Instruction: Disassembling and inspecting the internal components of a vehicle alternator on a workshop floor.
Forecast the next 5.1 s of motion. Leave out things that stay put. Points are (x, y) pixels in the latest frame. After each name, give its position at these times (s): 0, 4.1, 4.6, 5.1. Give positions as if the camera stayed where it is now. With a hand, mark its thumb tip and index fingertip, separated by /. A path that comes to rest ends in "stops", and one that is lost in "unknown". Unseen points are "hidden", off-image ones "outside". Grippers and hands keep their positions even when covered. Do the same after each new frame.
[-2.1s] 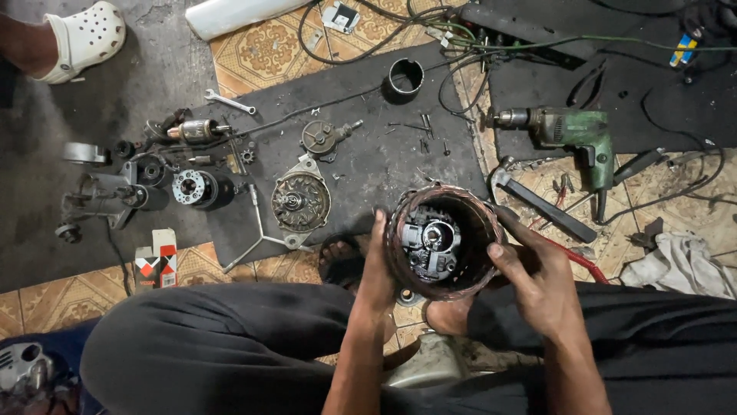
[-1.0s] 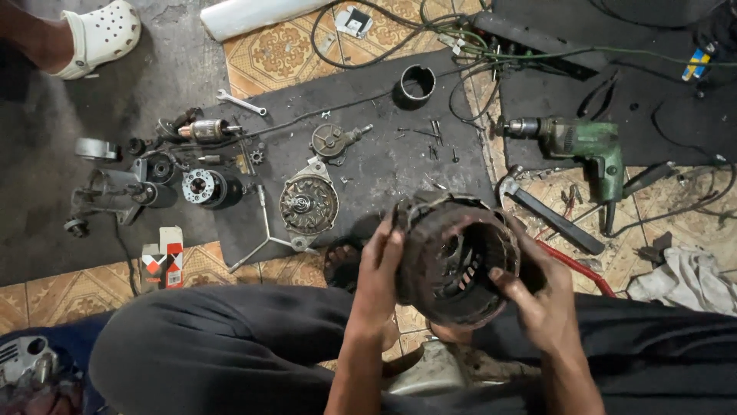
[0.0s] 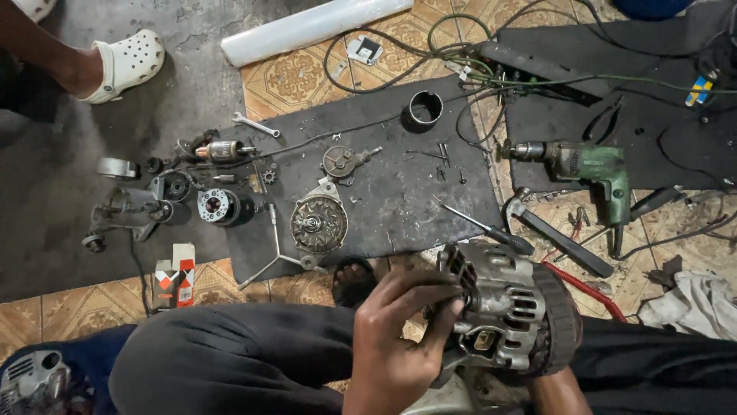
alternator rear housing with stator: (509, 309) (493, 310) (476, 299) (463, 290)
left hand: (456, 311)/(458, 296) (434, 306)/(438, 291) (405, 276)/(411, 250) (404, 307)/(412, 283)

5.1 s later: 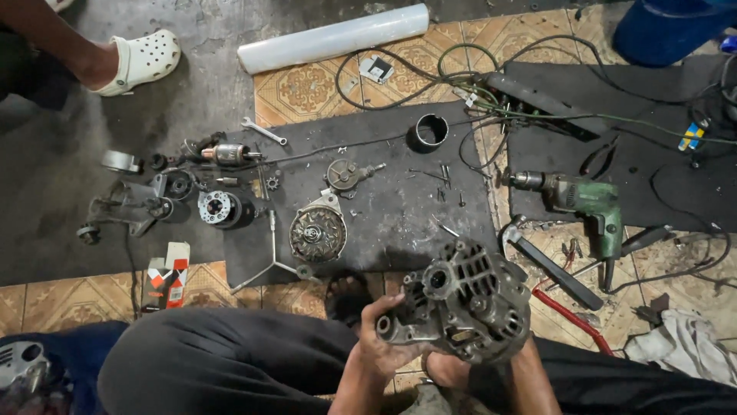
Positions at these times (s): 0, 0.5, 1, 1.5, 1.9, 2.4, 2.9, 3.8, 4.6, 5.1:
alternator rear housing with stator: (466, 302) (424, 266) (404, 254) (393, 250) (397, 248) (400, 246) stops
left hand: (408, 314)/(417, 291) (393, 272)/(401, 257) (380, 242)/(369, 239) (380, 240)/(361, 243) (385, 234)/(361, 236) (389, 227)/(362, 228) stops

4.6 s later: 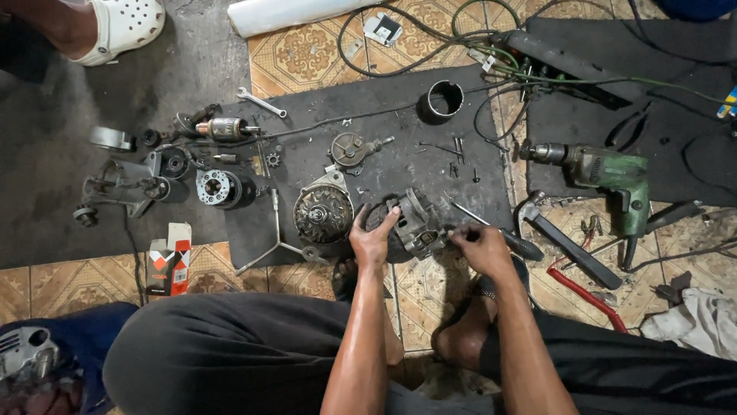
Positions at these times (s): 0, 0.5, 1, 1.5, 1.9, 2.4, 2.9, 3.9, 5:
alternator rear housing with stator: (411, 224) (410, 225) (409, 225) (409, 225) (409, 223) (408, 222) (412, 220) (409, 168) (419, 169)
left hand: (400, 208)/(367, 204) (400, 207)/(367, 203) (400, 209)/(368, 204) (400, 210)/(369, 205) (398, 209)/(373, 207) (390, 208)/(371, 207) (380, 211)/(382, 216) (397, 178)/(378, 179) (410, 192)/(388, 166)
right hand: (452, 239)/(456, 240) (455, 247)/(453, 239) (453, 242)/(460, 245) (453, 243)/(454, 239) (450, 237)/(451, 232) (454, 236)/(453, 232) (445, 238)/(451, 208) (425, 191)/(445, 162) (439, 177)/(443, 170)

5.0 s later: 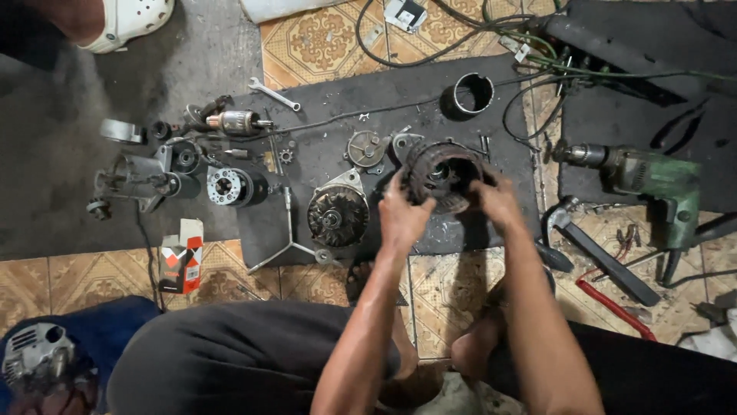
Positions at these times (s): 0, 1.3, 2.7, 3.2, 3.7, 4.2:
alternator rear housing with stator: (442, 176) (423, 194) (412, 221) stops
left hand: (431, 203)/(408, 172) (417, 220)/(397, 206) (418, 211)/(399, 215) stops
right hand: (465, 185)/(469, 176) (449, 207)/(459, 187) (485, 190)/(498, 183) (481, 179)/(491, 180) (455, 224)/(456, 224) (454, 231)/(453, 222)

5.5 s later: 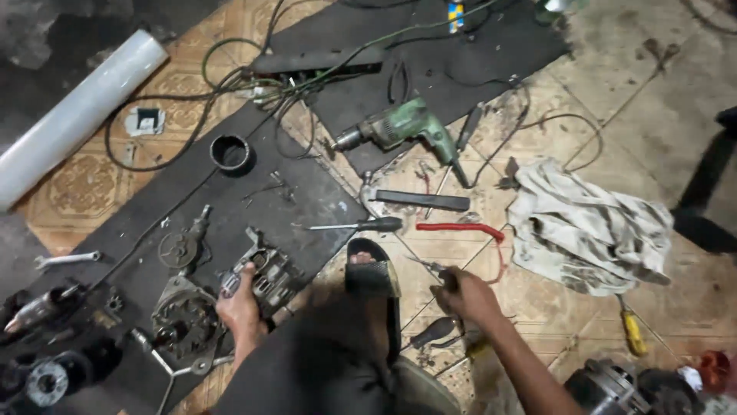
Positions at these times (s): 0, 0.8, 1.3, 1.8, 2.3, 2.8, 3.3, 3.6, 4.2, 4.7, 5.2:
alternator rear housing with stator: (260, 280) (271, 289) (283, 272) (283, 272) (283, 272) (290, 280) (274, 288) stops
Y-shaped socket wrench: (173, 373) (173, 373) (173, 373) (155, 395) (150, 385) (385, 230) (361, 224) (352, 229) (350, 231) (357, 245) (347, 242)
left hand: (247, 268)/(246, 274) (269, 268)/(260, 279) (169, 347)/(156, 366) (158, 378)/(151, 388) (140, 378)/(139, 334) (256, 273)/(221, 298) (262, 269)/(252, 280) (266, 270)/(255, 279) (265, 271)/(255, 281) (261, 275)/(252, 282) (259, 278)/(251, 286)
right hand: (437, 290)/(444, 282) (292, 296)/(279, 288) (319, 296)/(309, 286) (341, 271)/(335, 255) (359, 274)/(344, 254) (385, 225)/(384, 228) (358, 216)/(364, 221) (351, 223)/(353, 230) (344, 229)/(353, 237) (361, 238)/(357, 242) (371, 243)/(365, 243)

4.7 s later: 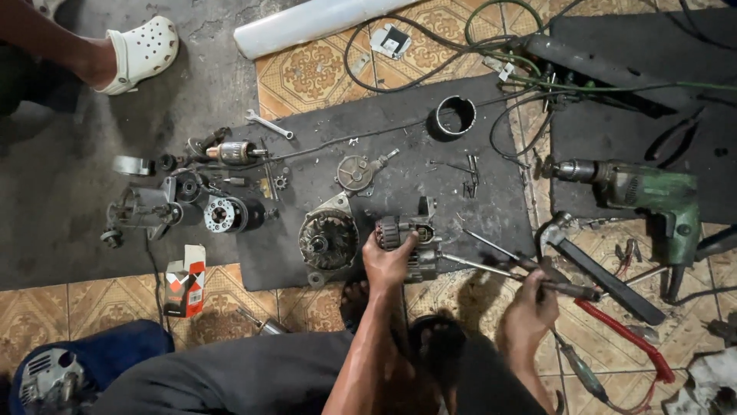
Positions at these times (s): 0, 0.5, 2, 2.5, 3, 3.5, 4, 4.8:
Y-shaped socket wrench: (530, 279) (511, 260) (537, 273) (518, 286) (500, 288) stops
right hand: (537, 274)/(525, 271) (532, 276)/(525, 272) (557, 267)/(556, 265) (515, 284)/(522, 259) (449, 265)/(452, 264) (442, 269)/(443, 260) (443, 264)/(443, 258) (473, 232)/(478, 224)

